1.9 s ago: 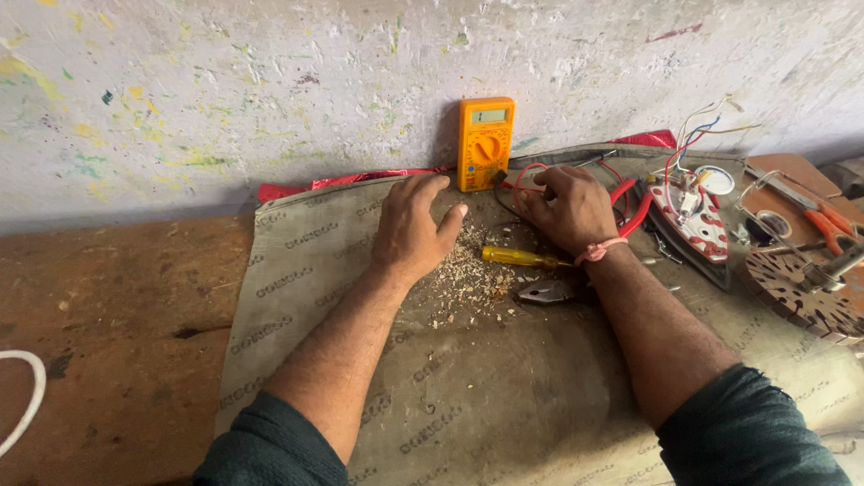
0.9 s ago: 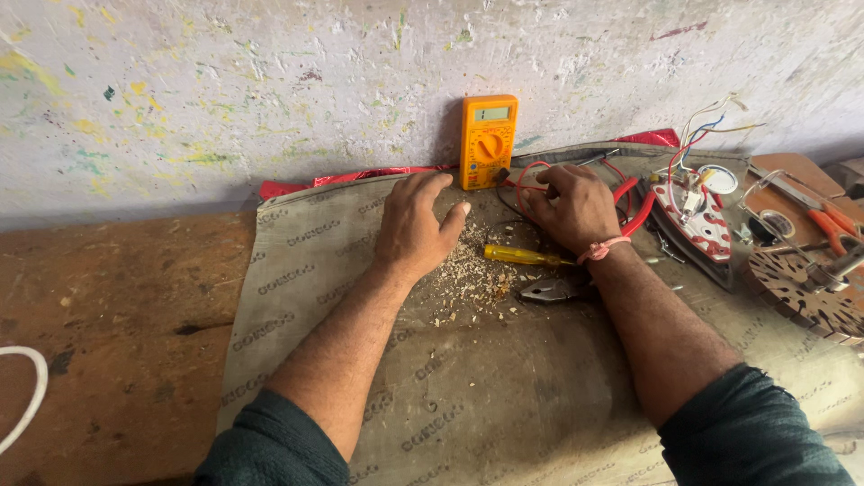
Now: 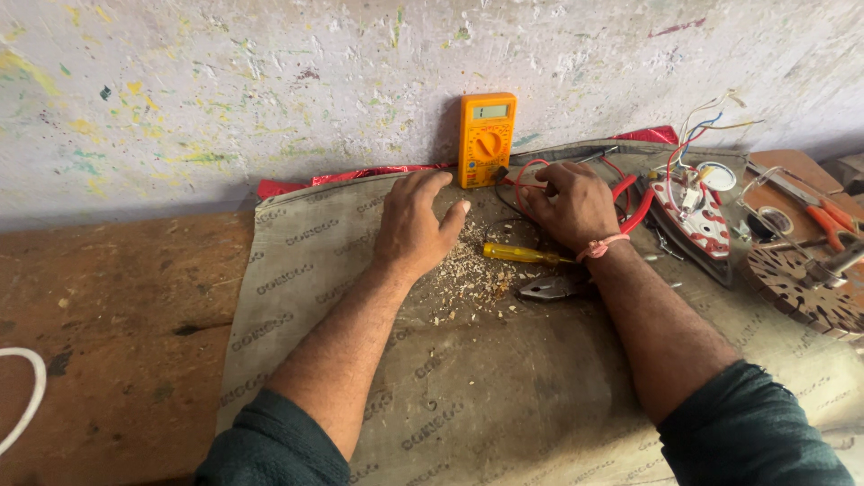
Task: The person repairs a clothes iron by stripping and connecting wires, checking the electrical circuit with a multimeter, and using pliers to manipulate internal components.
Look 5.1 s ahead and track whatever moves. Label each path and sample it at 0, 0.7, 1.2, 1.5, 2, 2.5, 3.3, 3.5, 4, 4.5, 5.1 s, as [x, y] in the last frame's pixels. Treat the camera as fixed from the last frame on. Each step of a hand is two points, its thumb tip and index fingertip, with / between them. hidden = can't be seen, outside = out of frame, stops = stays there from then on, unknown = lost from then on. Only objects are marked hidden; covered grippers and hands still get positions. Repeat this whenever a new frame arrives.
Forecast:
opened clothes iron soleplate with wires: [691, 217] [690, 222] [707, 208] [709, 124] [444, 319] [424, 324] [435, 330] [435, 330] [434, 322] [434, 322] [440, 309]
yellow screwdriver: [537, 255] [537, 255] [537, 255] [537, 255] hidden hidden [552, 238] [564, 266] stops
left hand: [462, 205]/[446, 175] [457, 196]/[441, 171] [448, 184]/[434, 162] [432, 167]/[417, 152] [299, 137]/[290, 133] [348, 154]/[342, 151] [434, 233]/[427, 216] [432, 238]/[422, 229] [423, 253]/[405, 249] [410, 246]/[392, 244] [383, 246]/[364, 262]
right hand: [527, 190]/[541, 180] [685, 170]/[714, 171] [691, 159]/[734, 177] [707, 70]/[743, 75] [442, 304]/[434, 288] [455, 346]/[439, 343] [549, 256]/[545, 236] [506, 361]/[524, 318] [521, 345]/[534, 320] [437, 412]/[498, 335] [464, 368]/[514, 318]

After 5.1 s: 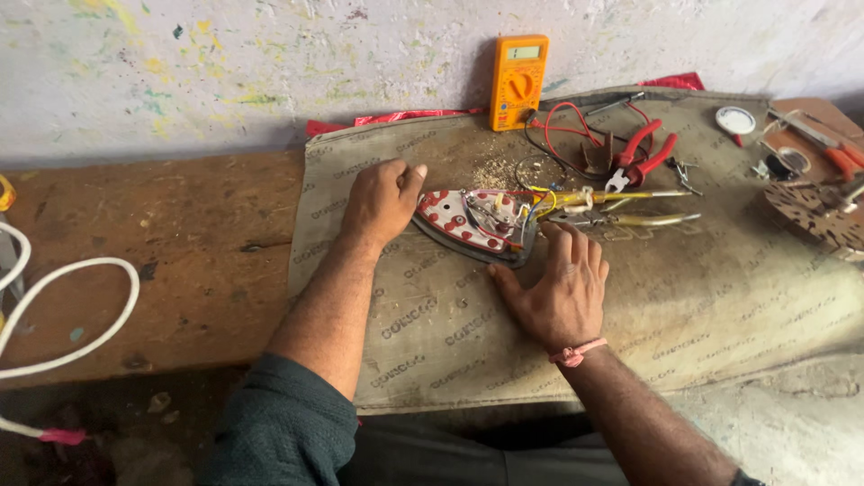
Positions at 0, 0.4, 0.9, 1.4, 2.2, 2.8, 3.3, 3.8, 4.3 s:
small brown sandpaper piece: [598, 155] [598, 155] [598, 155] [598, 155] [639, 142] [686, 122] [726, 105] stops
black multimeter probe: [612, 105] [612, 105] [612, 105] [612, 105] [612, 105] [612, 105] [609, 102] [643, 82] [692, 53]
red multimeter lead: [566, 128] [566, 128] [566, 128] [566, 128] [566, 128] [566, 128] [566, 128] [569, 127] [601, 119]
left hand: [424, 168]/[406, 184] [426, 172]/[406, 189] [436, 179]/[410, 189] [421, 158]/[396, 187] [419, 154]/[395, 185] stops
right hand: [499, 270]/[546, 223] [507, 268]/[547, 233] [639, 135]/[651, 117] [645, 121]/[668, 110] [650, 134]/[664, 132] [684, 79]/[702, 57] [613, 108]/[634, 96] [631, 90]/[656, 63] [706, 13]/outside

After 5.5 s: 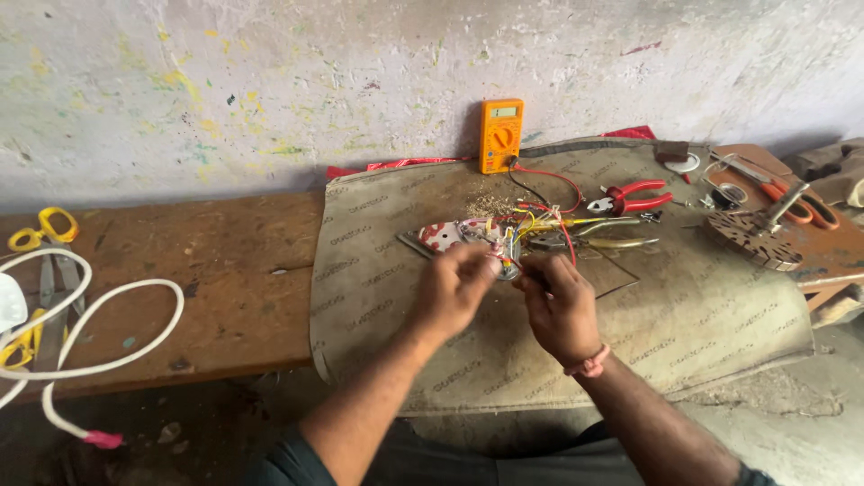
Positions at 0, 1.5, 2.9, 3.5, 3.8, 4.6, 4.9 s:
black multimeter probe: [524, 274] [549, 243] [545, 246] [547, 247] [548, 247] [539, 235] [544, 240]
red multimeter lead: [564, 229] [576, 223] [574, 225] [575, 225] [574, 227] [563, 202] [564, 207]
left hand: [492, 261]/[491, 253] [515, 229]/[510, 222] [533, 216]/[529, 201] [534, 215]/[533, 210] [523, 226]/[521, 220] [514, 234]/[523, 212] [512, 240]/[519, 221]
right hand: [528, 275]/[523, 261] [560, 260]/[556, 247] [556, 263]/[552, 251] [558, 263]/[555, 252] [559, 262]/[558, 249] [533, 241]/[540, 229] [533, 241]/[542, 232]

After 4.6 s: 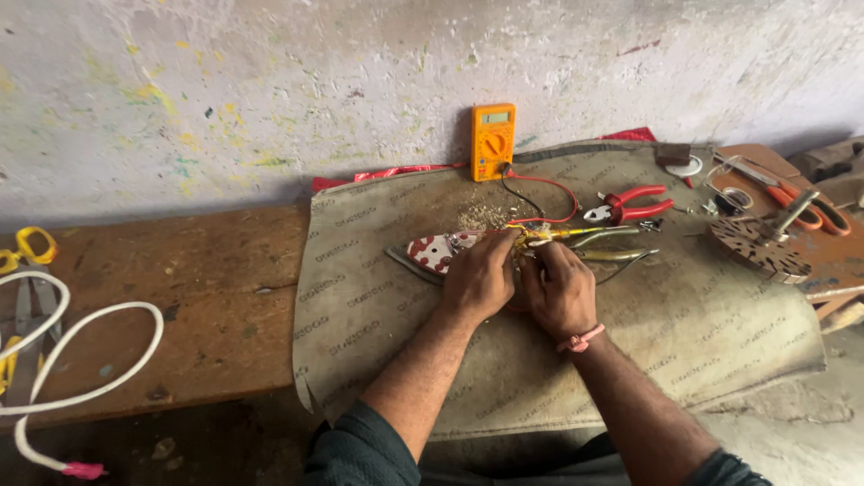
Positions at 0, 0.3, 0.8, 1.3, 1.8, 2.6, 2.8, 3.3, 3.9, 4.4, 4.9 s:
black multimeter probe: [532, 257] [537, 261] [534, 266] [535, 269] [533, 267] [537, 259] [539, 249] [545, 225] [550, 231] [568, 243] [572, 245]
red multimeter lead: [556, 220] [558, 225] [556, 227] [555, 228] [555, 227] [551, 230] [550, 274] [556, 274] [562, 298] [544, 315] [548, 316]
left hand: [507, 253]/[515, 230] [505, 258]/[512, 239] [508, 259]/[513, 247] [510, 256]/[505, 249] [509, 264]/[514, 254] [512, 262]/[512, 257] [512, 263]/[508, 264] [513, 260]/[510, 259] [509, 260]/[508, 259] [509, 258]/[507, 257] [505, 256]/[501, 255]
right hand: [526, 260]/[533, 248] [526, 261]/[535, 251] [521, 271]/[522, 256] [522, 267]/[527, 257] [523, 267]/[525, 255] [550, 267]/[545, 254] [586, 236]/[581, 236] [552, 226]/[549, 214] [533, 229]/[539, 223] [552, 231]/[559, 229] [555, 236]/[561, 233]

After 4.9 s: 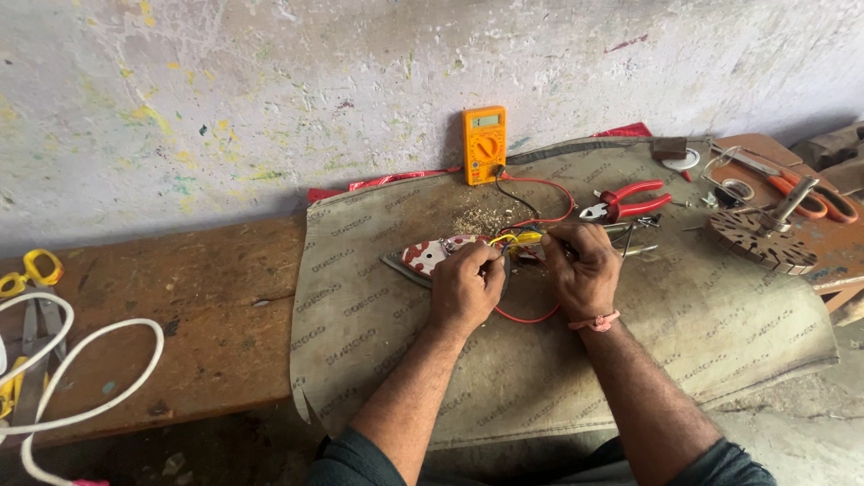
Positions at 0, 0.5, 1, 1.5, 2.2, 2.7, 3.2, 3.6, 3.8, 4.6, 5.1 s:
black multimeter probe: [564, 246] [564, 248] [573, 244] [550, 265] [517, 294] [523, 303] stops
red multimeter lead: [540, 319] [540, 320] [542, 314] [535, 265] stops
left hand: [497, 260]/[493, 258] [497, 259]/[493, 257] [494, 250]/[487, 247] [493, 283]/[490, 272] [495, 282]/[493, 284] stops
right hand: [547, 237]/[553, 234] [547, 237]/[553, 234] [560, 229]/[574, 225] [520, 294]/[507, 277] [502, 299]/[507, 285] [546, 170]/[552, 168] [481, 147]/[486, 144] [477, 150]/[484, 147] [474, 144]/[483, 144] [481, 149]/[481, 150] [481, 148]/[490, 154]

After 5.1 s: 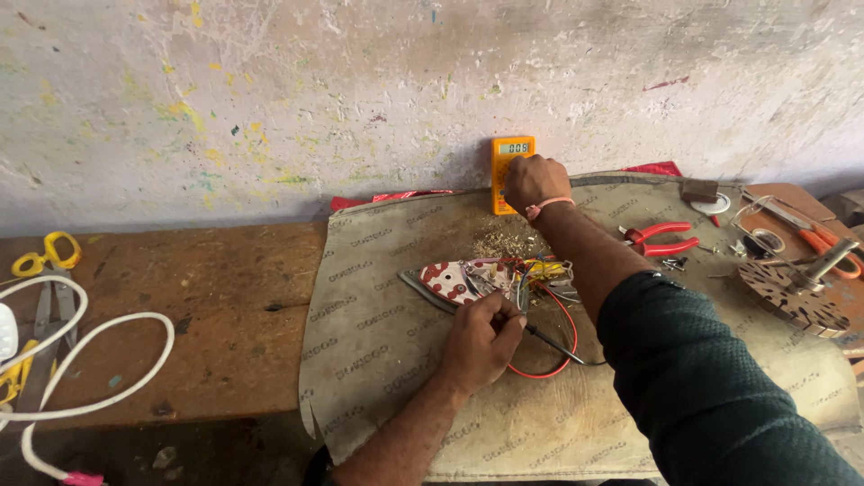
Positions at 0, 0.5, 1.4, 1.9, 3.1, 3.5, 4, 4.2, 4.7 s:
black multimeter probe: [551, 344] [551, 344] [599, 312] [611, 309] [554, 336] [552, 338] [566, 342] stops
left hand: [520, 319]/[512, 324] [520, 318]/[512, 325] [516, 311]/[512, 312] [513, 303]/[512, 306] [536, 327]/[534, 321] [536, 327]/[528, 325] stops
right hand: [511, 175]/[520, 181] [514, 177]/[519, 177] [581, 325]/[577, 311] [606, 307]/[612, 289] [556, 345]/[555, 325] [550, 348]/[552, 329] [589, 168]/[591, 172] [527, 175]/[537, 177] [511, 171]/[519, 180]

